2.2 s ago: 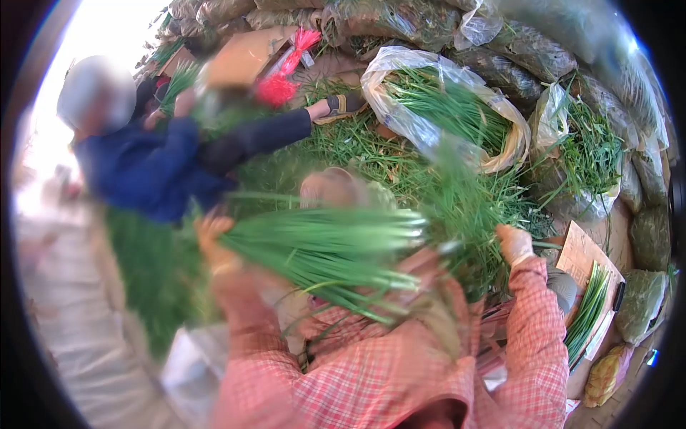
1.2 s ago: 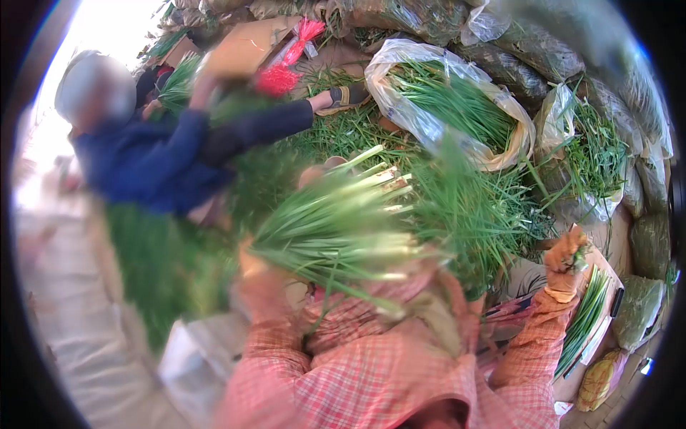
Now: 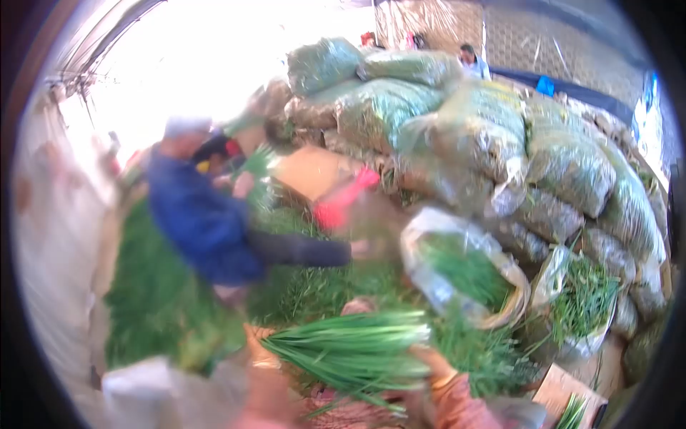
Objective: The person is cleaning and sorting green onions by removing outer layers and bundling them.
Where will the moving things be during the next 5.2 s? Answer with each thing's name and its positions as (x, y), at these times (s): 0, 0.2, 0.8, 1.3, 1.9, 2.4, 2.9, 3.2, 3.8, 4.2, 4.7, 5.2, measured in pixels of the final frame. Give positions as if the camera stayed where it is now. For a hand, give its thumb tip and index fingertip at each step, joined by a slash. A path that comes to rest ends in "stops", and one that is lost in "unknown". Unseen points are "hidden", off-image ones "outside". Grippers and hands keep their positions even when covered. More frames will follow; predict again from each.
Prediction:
bunch of green onions: (345, 349) (352, 351) (350, 315) (355, 321) (351, 339) (350, 342) (349, 340) (350, 340) (349, 340) (353, 337) (350, 350) (348, 346)
left hand: (245, 322)/(256, 328) (243, 318)/(253, 326) (244, 288)/(263, 289) (264, 314)/(269, 310) (255, 315)/(277, 319) (269, 321)/(281, 321) (262, 323)/(280, 324) (262, 322)/(283, 322) stops
right hand: (411, 353)/(403, 346) (422, 354)/(411, 348) (524, 342)/(521, 353) (393, 335)/(410, 336) (513, 377)/(508, 389) (427, 384)/(435, 374) (450, 402)/(458, 394) (405, 386)/(398, 389) (390, 396)/(397, 391) (490, 388)/(498, 382) (382, 417)/(378, 419) (459, 367)/(465, 358)

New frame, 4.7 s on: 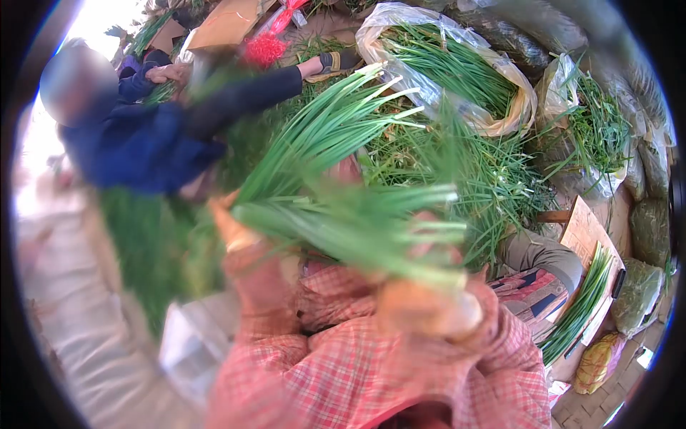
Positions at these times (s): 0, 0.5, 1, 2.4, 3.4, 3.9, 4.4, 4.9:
bunch of green onions: (327, 193) (322, 189) (296, 185) (316, 228) (328, 228) (328, 229) (330, 226) (338, 231)
left hand: (214, 200)/(239, 189) (212, 201)/(236, 191) (171, 182)/(190, 199) (201, 247)/(209, 264) (220, 261)/(229, 250) (218, 264)/(231, 251) (221, 267)/(232, 252) (230, 263)/(246, 263)
right hand: (383, 305)/(378, 308) (484, 197)/(489, 181) (392, 200)/(395, 197) (393, 249)/(402, 237) (458, 372)/(450, 373) (420, 238)/(431, 227) (375, 266)/(376, 259) (513, 240)/(511, 225)

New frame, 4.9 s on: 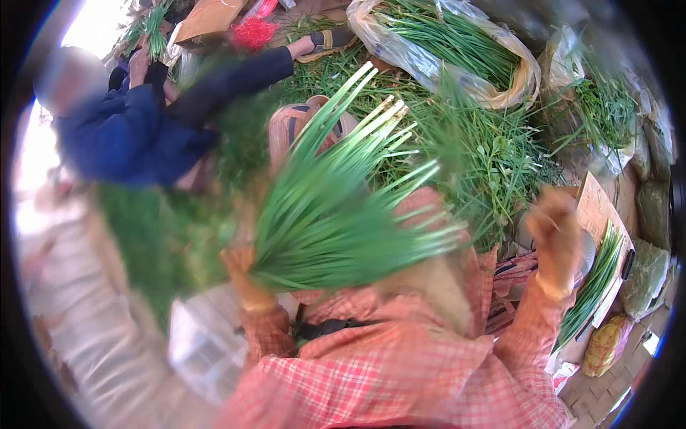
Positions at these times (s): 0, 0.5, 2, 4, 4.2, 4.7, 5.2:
bunch of green onions: (338, 212) (330, 212) (335, 219) (333, 219) (332, 222) (341, 226) (345, 229)
left hand: (225, 255)/(243, 253) (220, 252)/(230, 236) (222, 239)/(237, 225) (221, 235)/(232, 233) (200, 228)/(214, 246) (218, 228)/(232, 235) (235, 233)/(236, 220)
right hand: (528, 217)/(525, 200) (429, 245)/(435, 243) (416, 212)/(408, 196) (404, 218)/(404, 215) (412, 248)/(409, 240) (402, 174)/(412, 172) (482, 153)/(478, 157)

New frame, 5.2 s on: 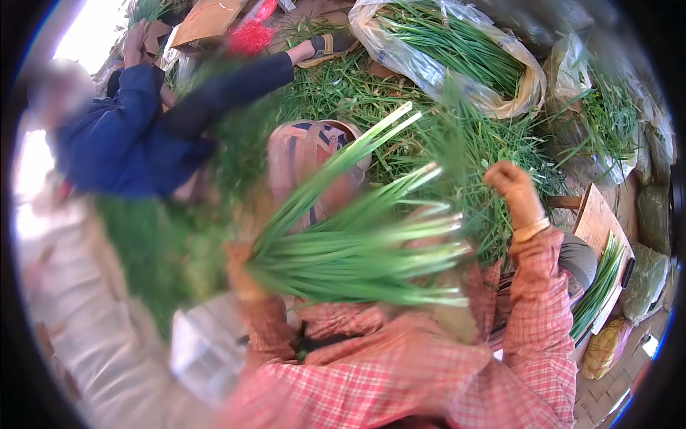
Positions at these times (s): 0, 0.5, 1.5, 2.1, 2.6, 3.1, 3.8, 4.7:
bunch of green onions: (348, 245) (353, 243) (320, 257) (326, 262) (308, 271) (532, 331) (608, 278) (502, 267)
left hand: (237, 249)/(237, 236) (244, 242)/(252, 233) (195, 253)/(215, 265) (183, 257)/(204, 280) (167, 258)/(192, 277) outside/(515, 421) (501, 417)/(526, 408) (514, 255)/(532, 184)
right hand: (490, 174)/(485, 177) (404, 217)/(388, 204) (371, 215)/(379, 210) (431, 236)/(437, 207) (414, 396)/(394, 385) (589, 263)/(469, 208) (570, 358)/(560, 320) (474, 331)/(488, 310)

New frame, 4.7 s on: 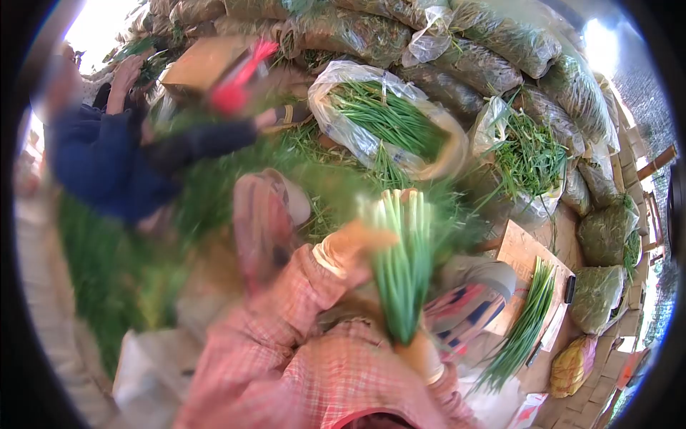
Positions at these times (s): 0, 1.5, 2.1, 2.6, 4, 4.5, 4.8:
bunch of green onions: (402, 268) (397, 275) (399, 273) (402, 279) (396, 275) (407, 293) (416, 304)
left hand: (393, 240)/(414, 204) (406, 233)/(409, 219) (404, 233)/(409, 218) (408, 233)/(410, 220) (385, 222)/(399, 209) (387, 221)/(400, 223) (380, 212)/(393, 221)
right hand: (395, 333)/(405, 315) (408, 246)/(416, 246) (411, 243)/(416, 241) (418, 246)/(425, 246) (391, 229)/(397, 203) (361, 199)/(351, 192) (392, 217)/(383, 197)

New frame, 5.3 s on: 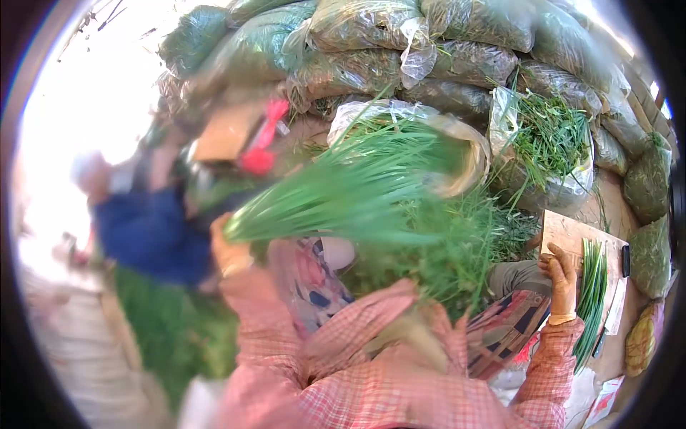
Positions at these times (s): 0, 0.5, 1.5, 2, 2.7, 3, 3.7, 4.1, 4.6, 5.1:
bunch of green onions: (338, 193) (353, 157) (666, 276) (592, 271) hidden hidden hidden hidden hidden hidden
left hand: (217, 219)/(224, 215) (153, 158)/(165, 153) unknown
right hand: (553, 258)/(550, 245) (512, 281)/(520, 253) unknown

